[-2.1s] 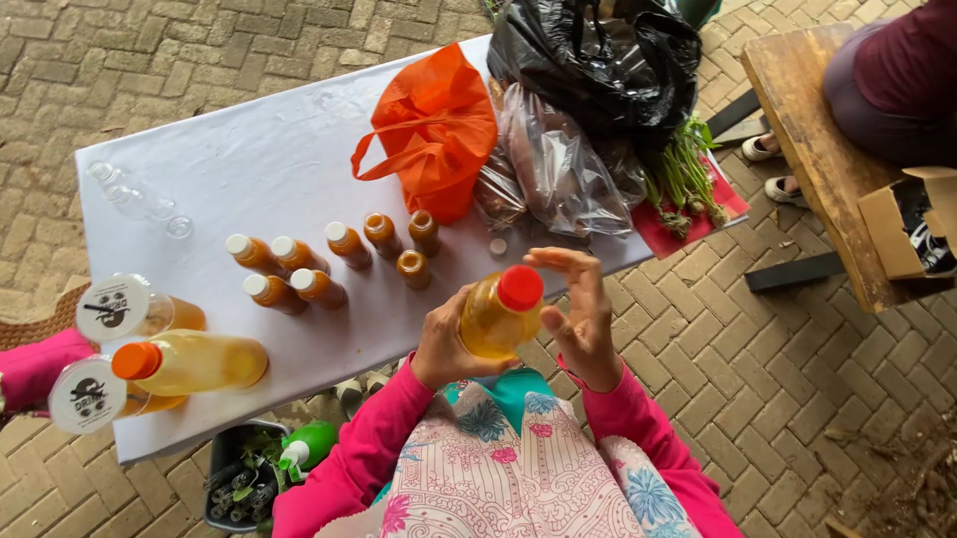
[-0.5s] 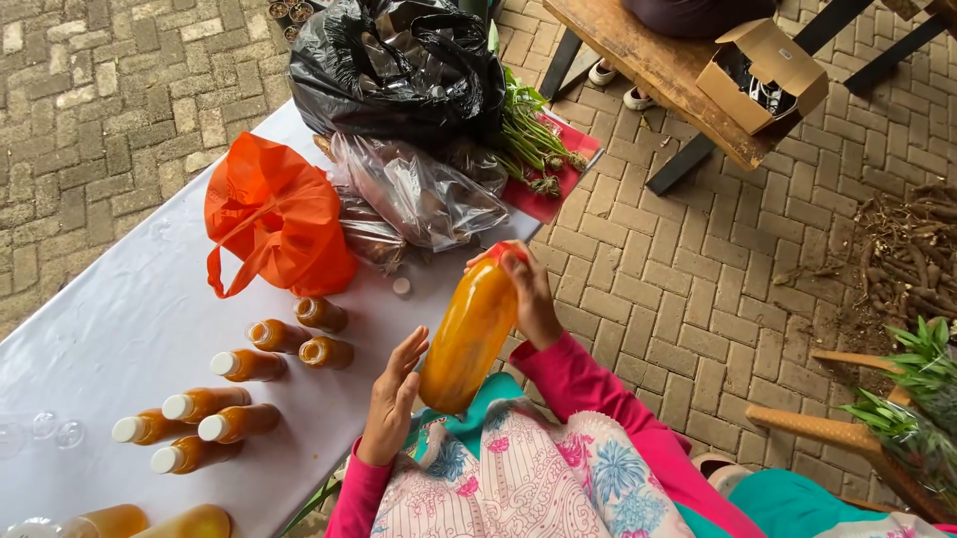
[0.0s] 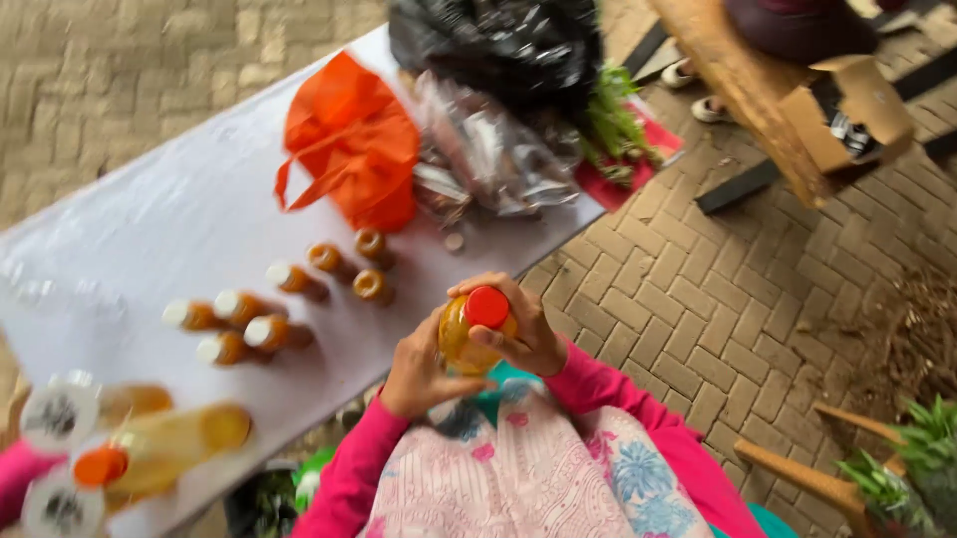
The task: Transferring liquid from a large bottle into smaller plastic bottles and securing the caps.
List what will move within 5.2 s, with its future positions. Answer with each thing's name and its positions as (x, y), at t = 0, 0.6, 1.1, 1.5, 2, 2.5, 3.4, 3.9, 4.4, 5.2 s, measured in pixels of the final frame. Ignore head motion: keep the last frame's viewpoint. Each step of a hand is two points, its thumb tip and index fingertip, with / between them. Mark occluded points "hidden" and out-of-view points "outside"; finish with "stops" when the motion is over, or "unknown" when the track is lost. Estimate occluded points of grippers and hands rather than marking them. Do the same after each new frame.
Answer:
large plastic bottle of orange liquid: (471, 332) (395, 363) (354, 394) (341, 395) (344, 378) (381, 357) (418, 353) (439, 359) (448, 362) (429, 352)
red screw cap: (486, 306) (400, 365) (342, 395) (328, 396) (325, 382) (371, 355) (429, 333) (446, 338) (451, 346) (508, 250)
small clear plastic bottle: (66, 275) (66, 275) (66, 275) (77, 269) (273, 216) (452, 262) (440, 259) stops
left hand: (491, 382)/(460, 305) (420, 381)/(361, 336) (384, 408)/(320, 372) (374, 409)/(309, 372) (387, 390)/(315, 351) (423, 366)/(354, 336) (450, 369)/(391, 325) (463, 391)/(424, 328) (464, 401)/(435, 330) (453, 384)/(410, 325)
right hand: (481, 324)/(466, 286) (160, 260)/(175, 233) (134, 283)/(155, 230) (144, 279)/(147, 244) (351, 201)/(346, 150) (449, 268)/(458, 234) (443, 314)/(440, 283) (433, 349)/(448, 320) (489, 359)/(441, 353) (505, 261)/(513, 237)

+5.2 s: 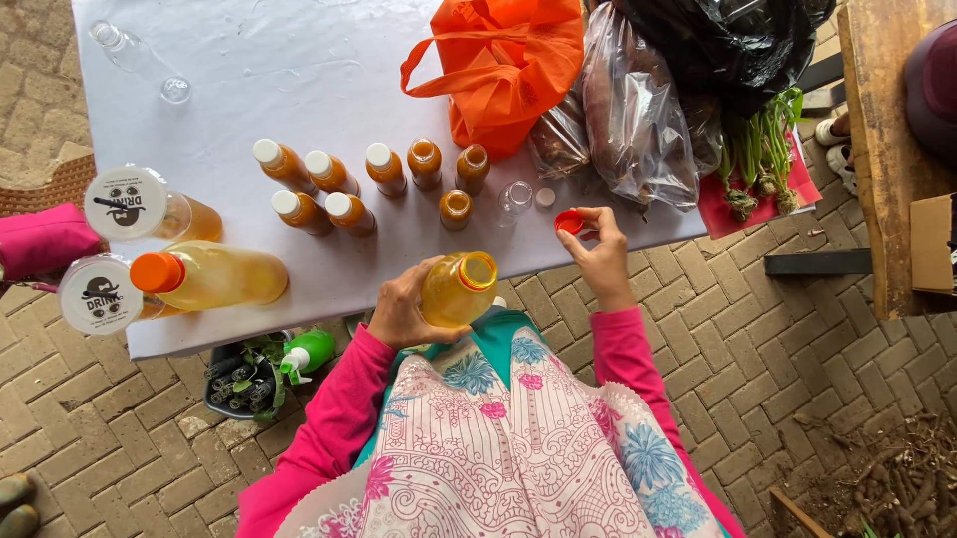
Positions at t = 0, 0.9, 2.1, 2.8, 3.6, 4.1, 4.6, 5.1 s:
large plastic bottle of orange liquid: (455, 291) (430, 278) (416, 271) stops
small clear plastic bottle: (513, 202) (503, 216) (511, 245) stops
left hand: (466, 331)/(446, 257) (446, 317)/(415, 246) (413, 319)/(395, 244) (406, 316)/(388, 241) (400, 315)/(384, 244) stops
right hand: (559, 232)/(576, 211) (492, 237)/(511, 194) (484, 268)/(498, 226) (485, 269)/(499, 228) stops

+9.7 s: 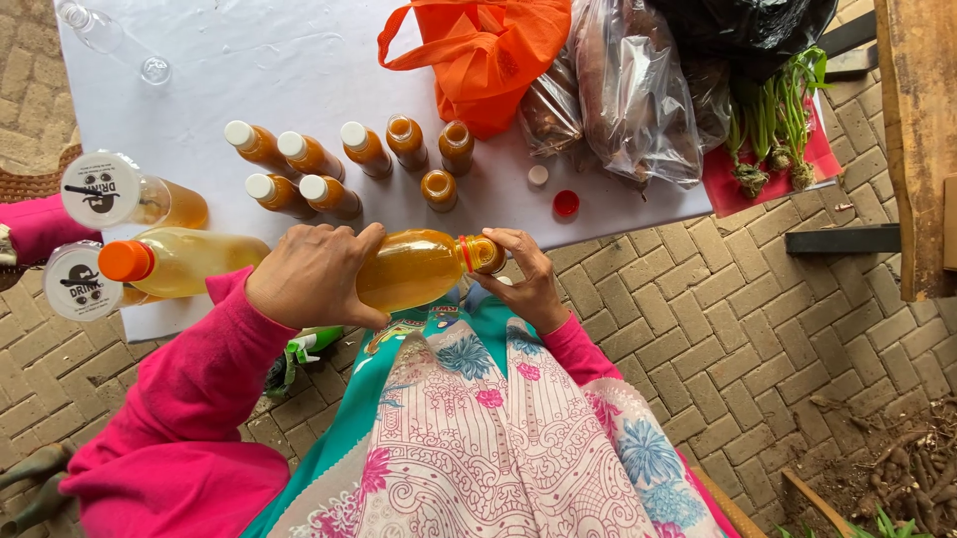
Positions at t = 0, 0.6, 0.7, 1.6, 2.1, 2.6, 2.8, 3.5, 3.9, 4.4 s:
large plastic bottle of orange liquid: (401, 271) (409, 269) (403, 269) (376, 276) (371, 270) (392, 265) (390, 265) (404, 288) (445, 285) (489, 289)
red screw cap: (565, 203) (565, 203) (565, 203) (565, 203) (576, 209) (416, 210) (355, 239) (420, 258) (484, 266) (539, 280)
small clear plastic bottle: (484, 254) (498, 228) (498, 212) (472, 180) stops
left hand: (385, 326)/(367, 248) (428, 310)/(398, 231) (432, 304)/(390, 233) (414, 298)/(357, 241) (407, 296)/(353, 235) (418, 294)/(371, 228) (418, 303)/(376, 228) (401, 345)/(416, 256) (438, 331)/(460, 252) (480, 335)/(507, 258)
right hand: (473, 275)/(488, 232) (487, 246)/(508, 202) (489, 228)/(510, 184) (487, 197)/(513, 148) (566, 208)/(590, 185) (445, 223)/(456, 194) (392, 257)/(394, 228) (413, 286)/(439, 244) (466, 291)/(480, 246) (517, 300)/(541, 260)

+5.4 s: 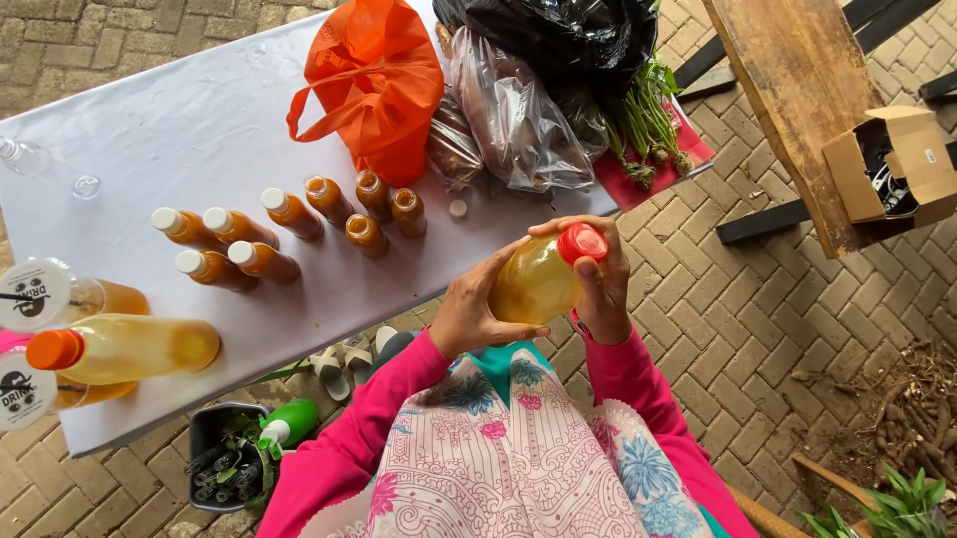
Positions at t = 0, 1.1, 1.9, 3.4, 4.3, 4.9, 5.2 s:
large plastic bottle of orange liquid: (537, 279) (255, 401) (238, 377) (263, 330) (266, 327) (283, 336) (289, 341)
red screw cap: (582, 245) (229, 395) (215, 366) (228, 318) (232, 311) (243, 306) (263, 307)
small clear plastic bottle: (46, 167) (46, 167) (37, 151) (312, 259) (310, 269) stops
left hand: (543, 333)/(523, 241) (300, 413)/(209, 372) (275, 392)/(201, 345) (309, 342)/(241, 317) (309, 337)/(244, 311) (321, 349)/(251, 307) (320, 369)/(270, 308)
right hand: (584, 260)/(564, 224) (18, 161)/outside (48, 174)/(1, 122) (307, 274)/(302, 224) (305, 289)/(299, 237) (240, 334)/(271, 293) (266, 333)/(285, 299)

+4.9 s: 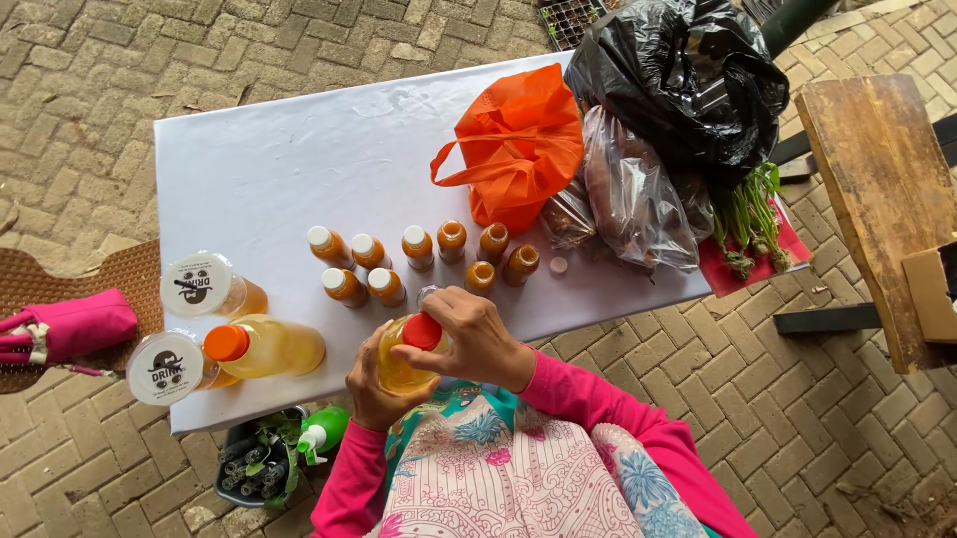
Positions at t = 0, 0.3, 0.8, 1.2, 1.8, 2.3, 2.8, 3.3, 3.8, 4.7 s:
large plastic bottle of orange liquid: (407, 356) (415, 362) (434, 398) (394, 356) (389, 353) (386, 355) (389, 360) (382, 359) (375, 360) (369, 353)
red screw cap: (422, 332) (435, 336) (471, 366) (552, 298) (559, 287) stops
small clear plastic bottle: (431, 294) (431, 294) (431, 294) (431, 294) (431, 294) (431, 294) (440, 295) (446, 301) stops
left hand: (436, 374)/(386, 322) (438, 395)/(405, 328) (430, 442)/(453, 365) (414, 383)/(387, 319) (415, 374)/(376, 317) (412, 377)/(370, 321) (415, 380)/(372, 325) (405, 387)/(364, 323) (398, 388)/(358, 322) (389, 386)/(356, 323)
right hand: (399, 353)/(429, 320) (418, 356)/(439, 327) (495, 391)/(461, 359) (546, 304)/(556, 287) (528, 306)/(526, 301) (431, 323)/(447, 262) (435, 312)/(437, 270) (436, 321)/(440, 281) stops

